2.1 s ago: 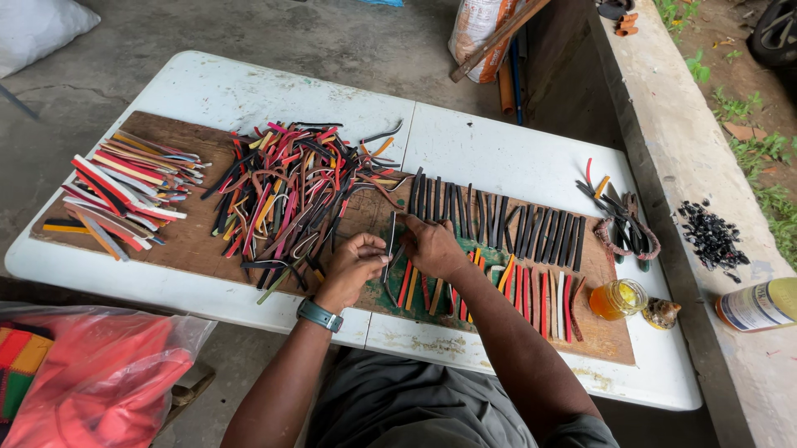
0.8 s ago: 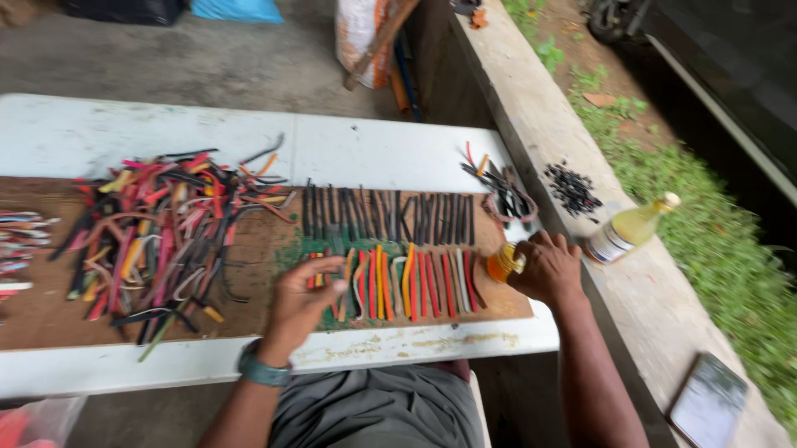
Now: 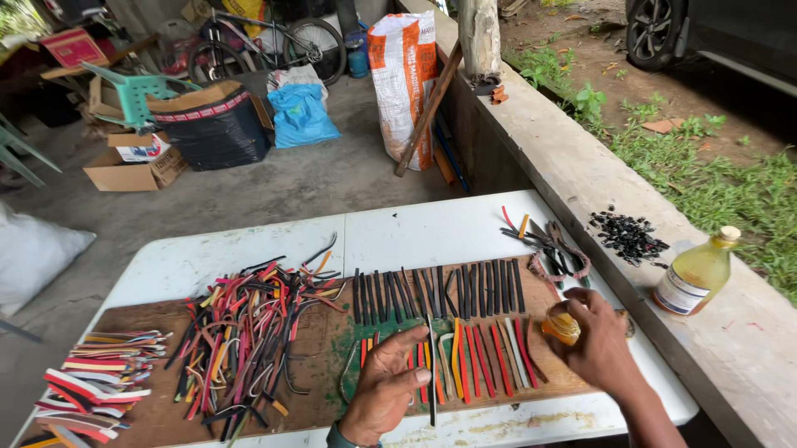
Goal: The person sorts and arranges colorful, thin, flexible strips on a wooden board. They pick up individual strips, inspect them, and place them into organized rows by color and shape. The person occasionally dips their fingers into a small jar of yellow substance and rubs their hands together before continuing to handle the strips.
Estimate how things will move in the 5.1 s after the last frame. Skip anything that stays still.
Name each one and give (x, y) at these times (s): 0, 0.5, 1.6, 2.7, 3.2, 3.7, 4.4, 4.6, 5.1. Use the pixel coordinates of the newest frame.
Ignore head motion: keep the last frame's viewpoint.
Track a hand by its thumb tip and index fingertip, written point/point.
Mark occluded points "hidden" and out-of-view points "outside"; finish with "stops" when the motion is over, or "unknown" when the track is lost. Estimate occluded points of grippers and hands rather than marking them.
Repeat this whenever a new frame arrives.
straight black strip: (432, 371) (443, 401) (432, 401) (423, 385) (418, 377) (409, 370) (408, 378) (401, 379) (402, 408)
left hand: (425, 374)/(425, 334) (435, 399)/(441, 354) (423, 402)/(433, 350) (419, 401)/(416, 345) (422, 407)/(412, 338) (410, 394)/(399, 329) (409, 419)/(410, 344) (404, 418)/(405, 342) (393, 437)/(393, 361)
right hand: (548, 342)/(550, 313) (476, 404)/(459, 335) (468, 428)/(445, 376) outside/(430, 384) outside/(433, 381) outside/(429, 397) outside/(432, 402) outside/(414, 438) (456, 384)/(453, 336)

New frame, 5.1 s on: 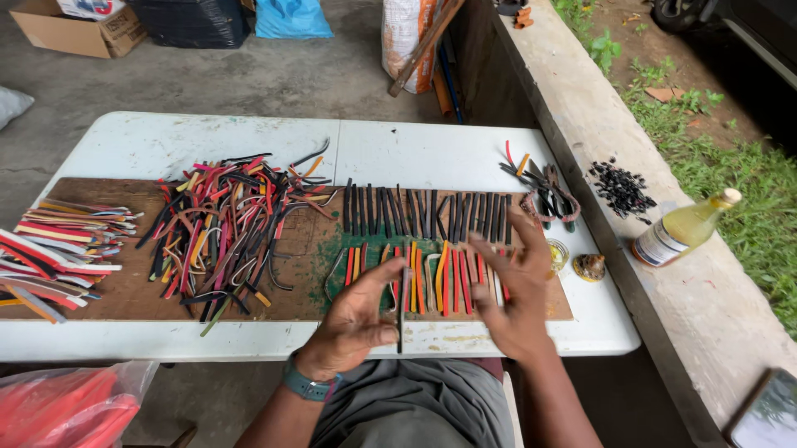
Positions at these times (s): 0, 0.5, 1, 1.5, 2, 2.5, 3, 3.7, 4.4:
straight black strip: (402, 307) (324, 276) stops
curved black strip: hidden hidden hidden hidden (270, 225) (277, 260) (284, 259) (409, 279) (424, 317)
left hand: (387, 332)/(394, 264) (325, 301)/(326, 255) (320, 298)/(322, 261) (260, 266)/(254, 257) (266, 234)/(263, 225) (277, 255)/(268, 255) (278, 246)/(274, 238) (401, 287)/(407, 255) (412, 324)/(429, 273)
right hand: (467, 292)/(470, 247) (503, 310)/(506, 275) (495, 315)/(501, 281) (489, 313)/(496, 284) (471, 325)/(474, 295) (549, 275)/(563, 240) (544, 279)/(553, 255) (523, 312)/(516, 261) (460, 342)/(449, 275)

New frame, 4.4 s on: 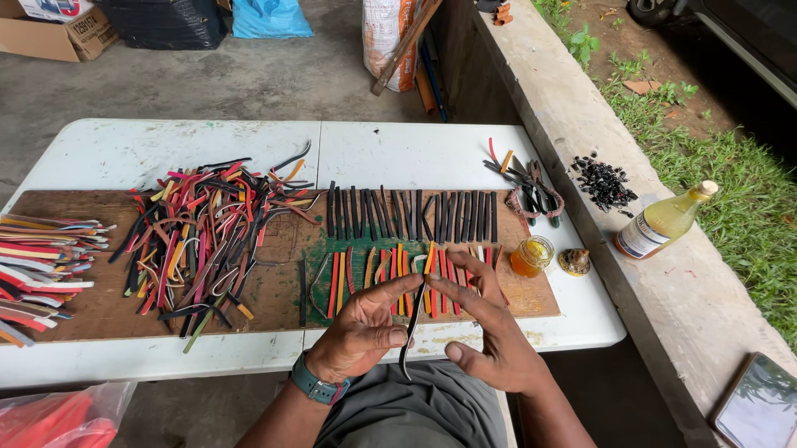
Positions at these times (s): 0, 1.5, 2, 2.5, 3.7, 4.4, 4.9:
curved black strip: (412, 326) (407, 313) (405, 311) (412, 308) (438, 257) (496, 174) hidden
left hand: (400, 334)/(415, 280) (395, 326)/(410, 285) (394, 323)/(406, 280) (405, 330)/(409, 284) (443, 272)/(450, 233) (477, 186)/(483, 161) (278, 209)/(281, 205)
right hand: (450, 352)/(436, 282) (432, 349)/(429, 295) (425, 368)/(420, 318) (433, 367)/(430, 311) (491, 331)/(505, 280) (561, 332)/(580, 308) (487, 319)/(499, 283)

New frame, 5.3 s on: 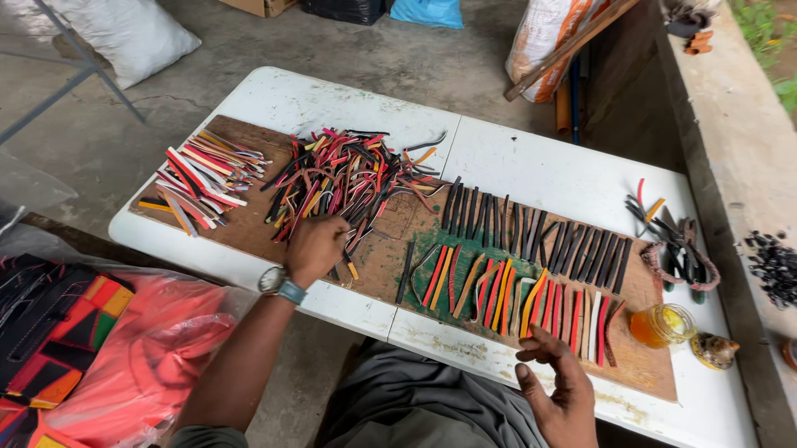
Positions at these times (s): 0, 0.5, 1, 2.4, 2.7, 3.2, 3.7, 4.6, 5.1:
reddish-brown strip: hidden (370, 224) (334, 181) (493, 349) (490, 349) (492, 350) (484, 336) (484, 338) (471, 345)
left hand: (341, 234)/(342, 226) (365, 219)/(359, 224) (337, 180)/(330, 179) (485, 345)/(507, 306) (485, 343)/(506, 302) (487, 342)/(509, 303) (477, 329)/(493, 295) (472, 345)/(493, 292) (468, 345)/(490, 290)
right hand: (517, 368)/(532, 331) (605, 369)/(634, 344) (665, 346)/(678, 332) (531, 380)/(541, 307) (528, 385)/(530, 321) (518, 385)/(522, 329) (507, 404)/(509, 362) (498, 397)/(506, 323) (486, 395)/(486, 337)

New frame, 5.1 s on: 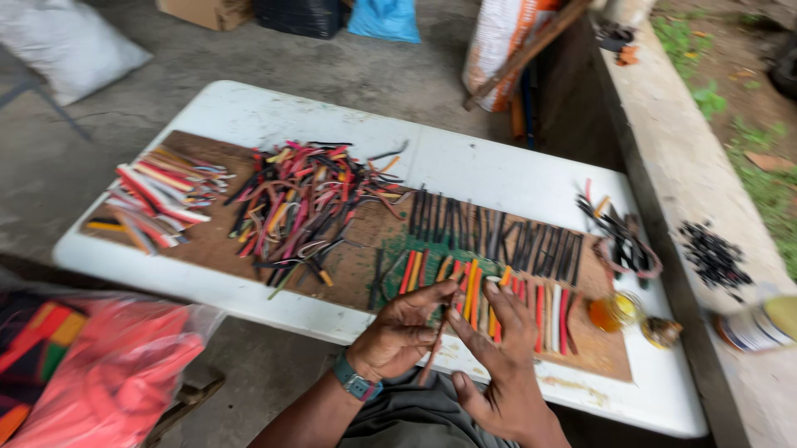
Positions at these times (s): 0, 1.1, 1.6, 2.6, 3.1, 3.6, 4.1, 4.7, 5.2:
reddish-brown strip: (437, 337) (430, 311) (437, 315) (441, 313) (439, 312) (393, 283) (370, 273) stops
left hand: (434, 337)/(453, 285) (425, 318)/(435, 277) (424, 336)/(446, 278) (428, 338)/(452, 276) (427, 337)/(450, 276) (387, 312)/(396, 260) (364, 298)/(375, 251) (343, 254)/(341, 233) (323, 184)/(319, 183)
right hand: (453, 382)/(449, 327) (465, 400)/(457, 352) (460, 400)/(451, 342) (447, 369)/(450, 324) (438, 409)/(435, 360) (522, 349)/(524, 309) (515, 341)/(518, 308) (534, 306)/(543, 269) (454, 285)/(461, 259)

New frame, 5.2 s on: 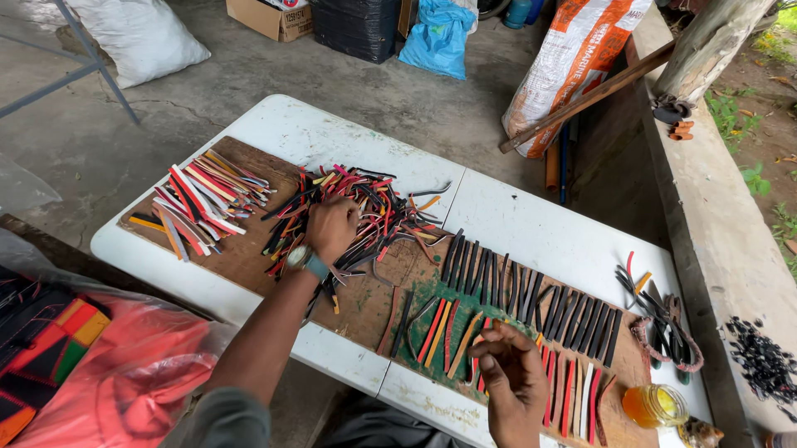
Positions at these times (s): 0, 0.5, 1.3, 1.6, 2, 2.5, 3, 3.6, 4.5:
yellow strip: hidden hidden (361, 201) (371, 200) (324, 183) hidden hidden hidden hidden
dark brown strip with pale side: hidden hidden (352, 225) (361, 221) (415, 257) (412, 266) (399, 281) (395, 271) (421, 298)
white strip: hidden hidden hidden hidden hidden hidden (320, 224) (302, 192) (294, 218)
left hand: (360, 216)/(356, 215) (354, 203)/(347, 199) (348, 212)/(345, 214) (349, 215)/(341, 217) (319, 192)/(310, 187) (311, 196)/(313, 202) (325, 225)/(318, 220) (300, 184)/(296, 175) (301, 203)/(290, 198)
right hand: (487, 356)/(498, 328) (492, 350)/(502, 327) (350, 239)/(378, 186) (363, 239)/(394, 189) (414, 252)/(446, 214) (414, 255)/(442, 217) (396, 262)/(423, 225) (392, 262)/(414, 227) (418, 287)/(442, 256)

